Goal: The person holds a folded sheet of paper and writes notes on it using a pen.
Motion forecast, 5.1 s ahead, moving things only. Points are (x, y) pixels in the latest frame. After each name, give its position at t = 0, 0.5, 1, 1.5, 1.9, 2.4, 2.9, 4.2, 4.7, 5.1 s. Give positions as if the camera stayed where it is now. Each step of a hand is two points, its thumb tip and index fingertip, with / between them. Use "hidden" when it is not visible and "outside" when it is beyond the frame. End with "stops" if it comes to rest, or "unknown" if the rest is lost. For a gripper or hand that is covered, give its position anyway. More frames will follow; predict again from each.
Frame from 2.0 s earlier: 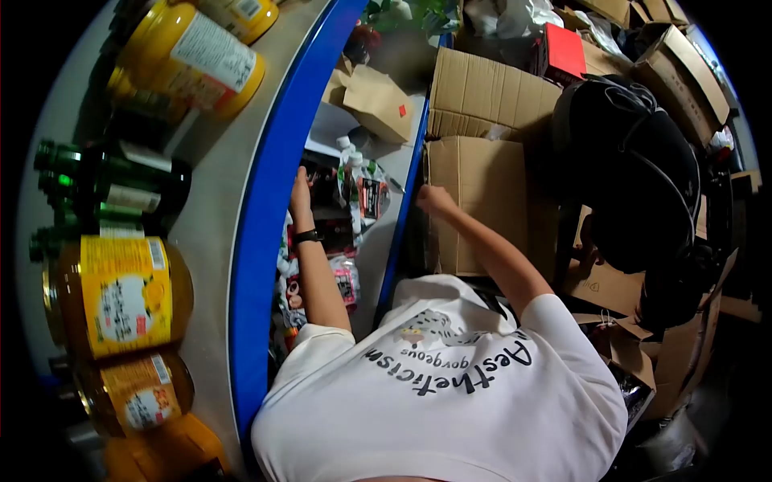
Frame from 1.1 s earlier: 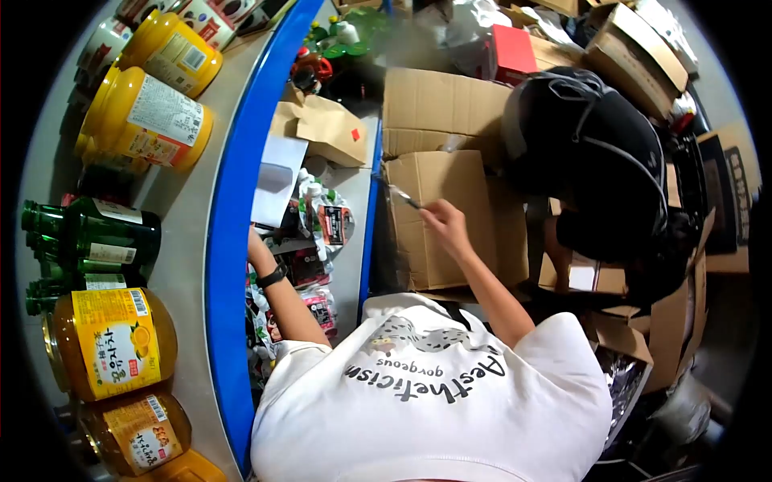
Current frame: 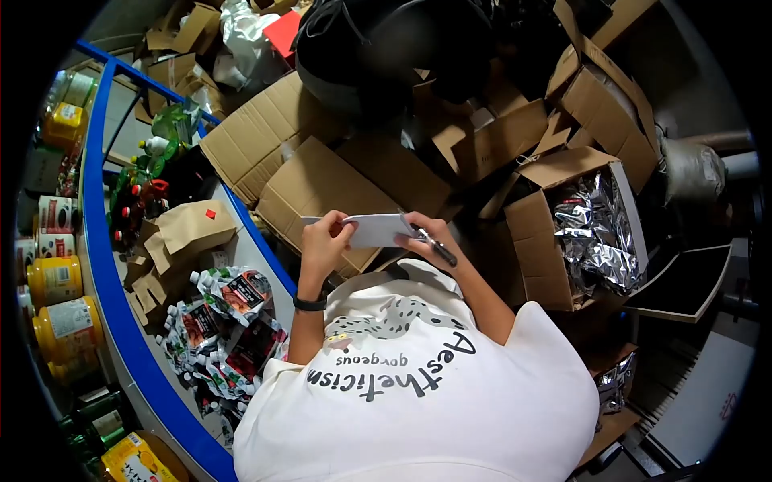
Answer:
folded white sheet of paper: (368, 230) (348, 203) (346, 215) (358, 213) (350, 214) (349, 218) (344, 223) (348, 226) stops
black and clear pen: (433, 245) (424, 239) (416, 224) (413, 227) (409, 224) (411, 229) (406, 232) (396, 233) (396, 233) (386, 230)
left hand: (353, 223)/(349, 224) (338, 217)/(344, 213) (343, 215)/(346, 208) (360, 220)/(360, 210) (352, 221)/(351, 210) (351, 224)/(352, 213) (343, 227)/(347, 218) (344, 229)/(346, 220) (351, 230)/(355, 221) (345, 232)/(351, 224)
right hand: (400, 239)/(400, 225) (395, 217)/(398, 214) (400, 214)/(420, 190) (396, 218)/(411, 203) (388, 220)/(404, 205) (390, 226)/(404, 211) (383, 232)/(395, 217) (387, 235)/(399, 221) (393, 236)/(404, 222) (386, 240)/(397, 224)

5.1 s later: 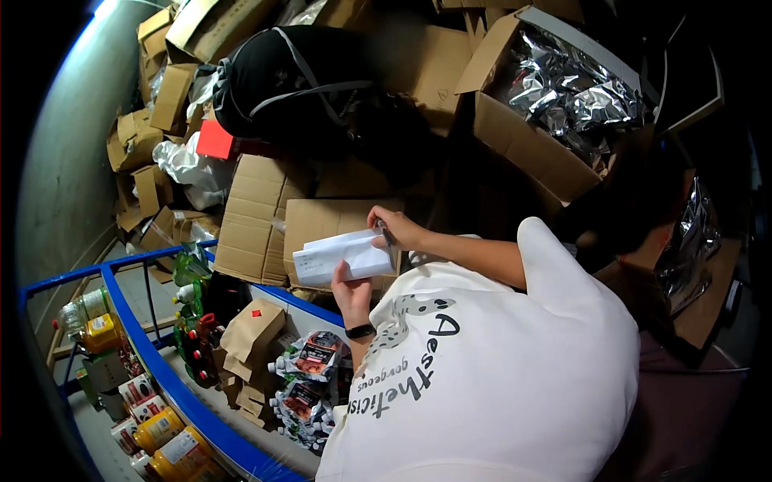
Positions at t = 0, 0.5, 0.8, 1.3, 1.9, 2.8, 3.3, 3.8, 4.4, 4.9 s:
folded white sheet of paper: (343, 258) (344, 259) (344, 260) (353, 268) (350, 271) (340, 266) (341, 267) (332, 261) (304, 272) (277, 275)
black and clear pen: (385, 231) (380, 232) (381, 233) hidden hidden hidden hidden hidden (399, 200) (319, 216)
left hand: (341, 263)/(345, 251) (341, 264)/(345, 253) (341, 264)/(346, 253) (350, 272)/(353, 262) (347, 273)/(350, 267) (336, 269)/(341, 264) (336, 270)/(341, 265) (330, 263)/(333, 258) (302, 276)/(304, 268) (276, 285)/(275, 277)
right hand: (374, 245)/(373, 226) (372, 244)/(372, 228) (369, 243)/(371, 228) (423, 210)/(419, 200) (415, 205)/(408, 195) (412, 197)/(418, 197) (411, 201)/(415, 196) (417, 213)/(416, 200) (389, 204)/(398, 198) (298, 234)/(301, 216)

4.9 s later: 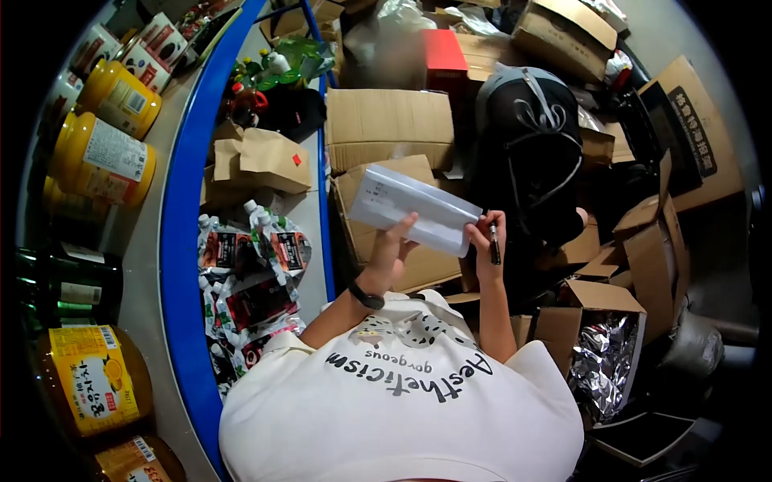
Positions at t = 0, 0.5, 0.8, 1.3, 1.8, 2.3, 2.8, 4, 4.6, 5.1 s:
folded white sheet of paper: (414, 210) (459, 219) (477, 237) (460, 226) (483, 224) (519, 207) (493, 193) (494, 214) (494, 217) (479, 222)
black and clear pen: (495, 243) (525, 255) (498, 256) (457, 257) (510, 274) (552, 280) (535, 293) (505, 284) (526, 290) (509, 281)
left hand: (412, 218)/(407, 205) (408, 219)/(416, 211) (442, 243)/(443, 234) (451, 253)/(453, 250) (451, 241)/(450, 233) (479, 217)/(490, 212) (448, 209)/(465, 209) (454, 251)/(469, 249) (454, 252)/(473, 242) (438, 250)/(460, 233)
right hand: (468, 224)/(485, 222) (520, 239)/(514, 235) (488, 261)/(470, 238) (428, 250)/(449, 234) (511, 245)/(491, 232) (550, 234)/(548, 230) (538, 292)/(503, 271) (476, 251)/(500, 261) (478, 244)/(503, 255) (467, 238)/(487, 237)

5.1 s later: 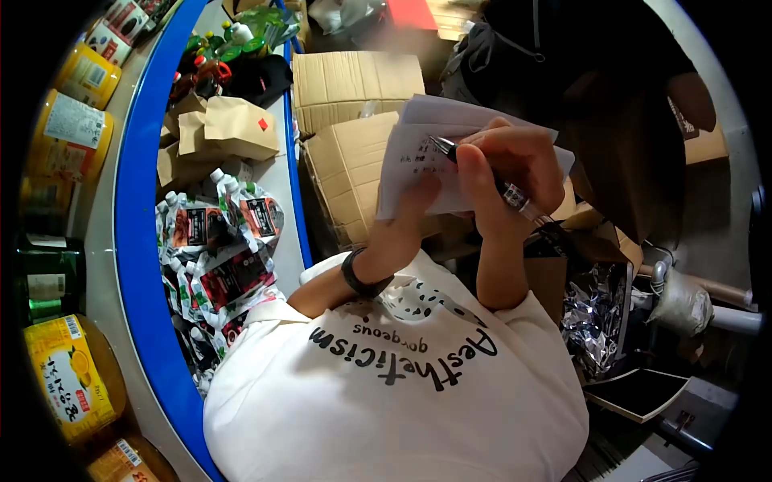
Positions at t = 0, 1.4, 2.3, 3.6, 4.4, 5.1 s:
folded white sheet of paper: (464, 145) (463, 145) (457, 135) stops
black and clear pen: (509, 195) (518, 202) (499, 223) (499, 221) (499, 221) (505, 214)
left hand: (421, 176)/(443, 159) (434, 187)/(448, 164) (422, 185)/(440, 167) stops
right hand: (456, 149)/(479, 147) (469, 150)/(490, 170) (435, 170)/(466, 186) (435, 168)/(465, 186) (433, 171)/(462, 186) (443, 169)/(465, 180)

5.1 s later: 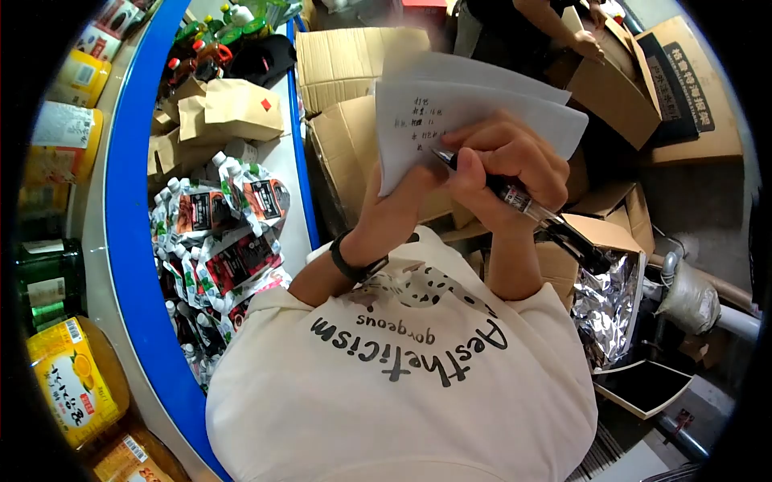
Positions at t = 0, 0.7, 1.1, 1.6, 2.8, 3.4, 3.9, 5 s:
folded white sheet of paper: (470, 113) (474, 109) (477, 117) (482, 126) (476, 122) (474, 121) stops
black and clear pen: (523, 204) (509, 191) (509, 194) (526, 233) (519, 222) stops
left hand: (430, 170)/(447, 151) (418, 148)/(439, 141) (427, 144)/(443, 134) (434, 183)/(451, 155) (427, 178)/(447, 154) (430, 179)/(450, 156) (429, 176)/(447, 149) (429, 177)/(444, 151)
right hand: (455, 150)/(480, 163) (441, 138)/(460, 138) (444, 143)/(463, 144) (463, 162)/(489, 186) (453, 154)/(481, 179) (455, 153)/(483, 180) stops

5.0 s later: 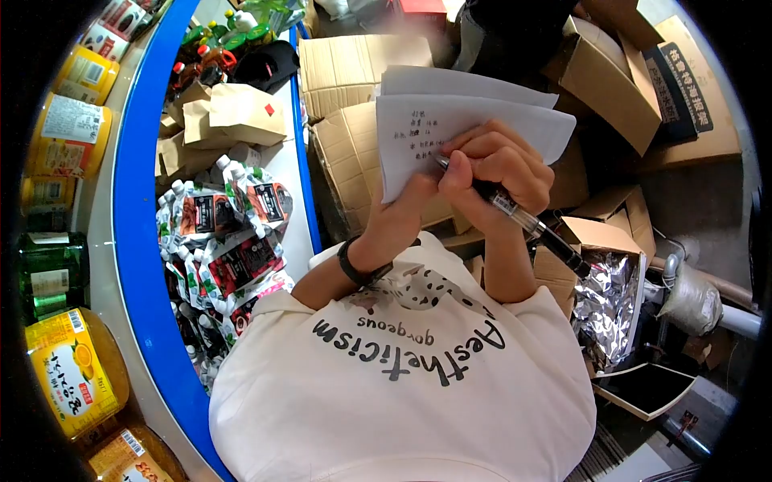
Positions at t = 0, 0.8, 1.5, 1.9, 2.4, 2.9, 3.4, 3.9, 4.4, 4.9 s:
folded white sheet of paper: (467, 119) (466, 120) (464, 120) (465, 119) (464, 116) (443, 107) (445, 114) stops
black and clear pen: (513, 212) (514, 213) (514, 212) (522, 211) (529, 201) (568, 168) (541, 172) stops
left hand: (428, 176)/(443, 151) (422, 175)/(442, 155) (423, 172)/(440, 151) (423, 173)/(438, 149) (419, 167)/(433, 146) (403, 133)/(420, 112) (407, 139)/(418, 119) stops
right hand: (455, 147)/(481, 174) (455, 151)/(481, 178) (453, 148)/(481, 177) (458, 146)/(484, 175) (466, 141)/(482, 165) (566, 120)/(557, 113) (515, 139)/(515, 131) stops

